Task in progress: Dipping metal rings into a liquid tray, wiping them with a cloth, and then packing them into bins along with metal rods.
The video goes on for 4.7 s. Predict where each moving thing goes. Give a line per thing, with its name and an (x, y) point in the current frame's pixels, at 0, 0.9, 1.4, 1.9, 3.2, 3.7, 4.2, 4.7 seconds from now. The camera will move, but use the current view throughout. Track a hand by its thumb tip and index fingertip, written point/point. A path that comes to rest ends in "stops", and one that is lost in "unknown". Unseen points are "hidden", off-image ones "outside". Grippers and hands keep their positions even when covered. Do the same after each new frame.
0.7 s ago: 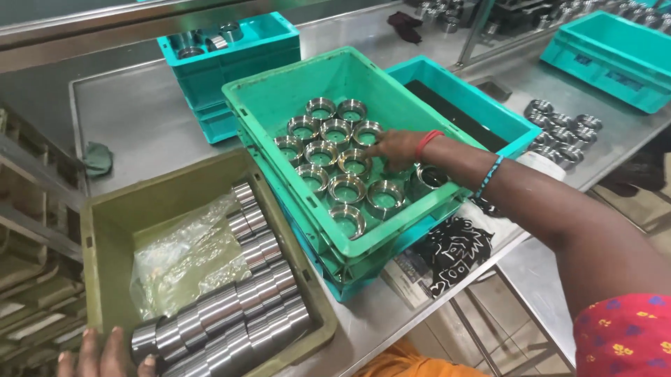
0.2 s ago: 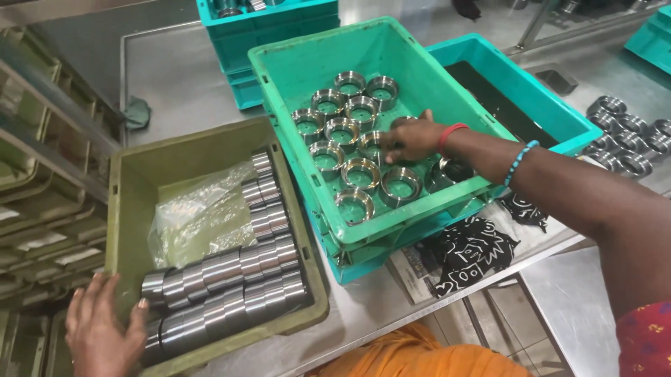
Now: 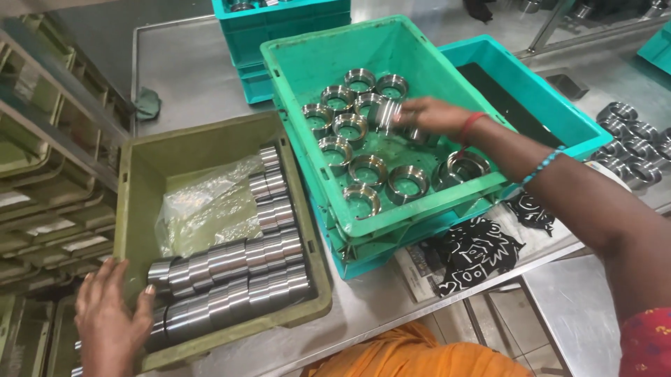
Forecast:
bunch of shiny steel rings: (397, 119) (253, 86) (237, 207) hidden (240, 216) stops
bunch of shiny steel rings: (368, 171) (368, 171) (368, 171) (368, 171) (368, 171) (371, 178) (368, 174) (439, 61)
left hand: (150, 290)/(124, 261) (151, 298)/(131, 263) (157, 305)/(138, 270) (154, 312)/(135, 275) (138, 312)/(114, 282) (141, 317)/(112, 287) stops
right hand: (399, 119)/(397, 116) (263, 97)/(265, 100) (248, 223)/(250, 212) (196, 221)/(175, 200) (438, 178)/(420, 151) (382, 191)/(364, 171) (378, 177)/(378, 169) (478, 21)/(452, 46)

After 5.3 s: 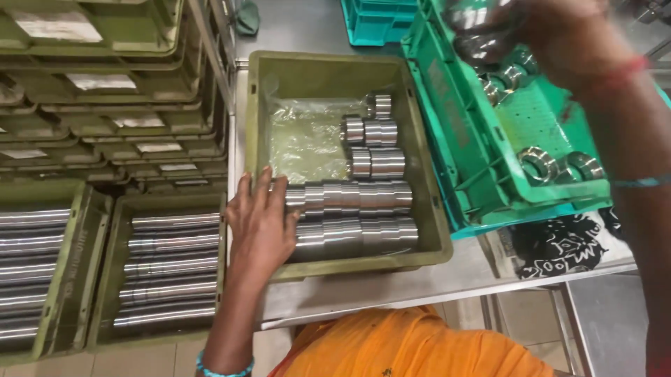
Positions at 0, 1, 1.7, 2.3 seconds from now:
bunch of shiny steel rings: (483, 28) (340, 151) stops
bunch of shiny steel rings: (558, 167) hidden (550, 180) (523, 135)
left hand: (294, 216)/(280, 178) (287, 215)/(276, 178) (281, 219)/(263, 183) (286, 222)/(264, 190)
right hand: outside/(495, 15) (433, 110)/(429, 80) (566, 199)/(529, 168) (539, 148)/(529, 131)

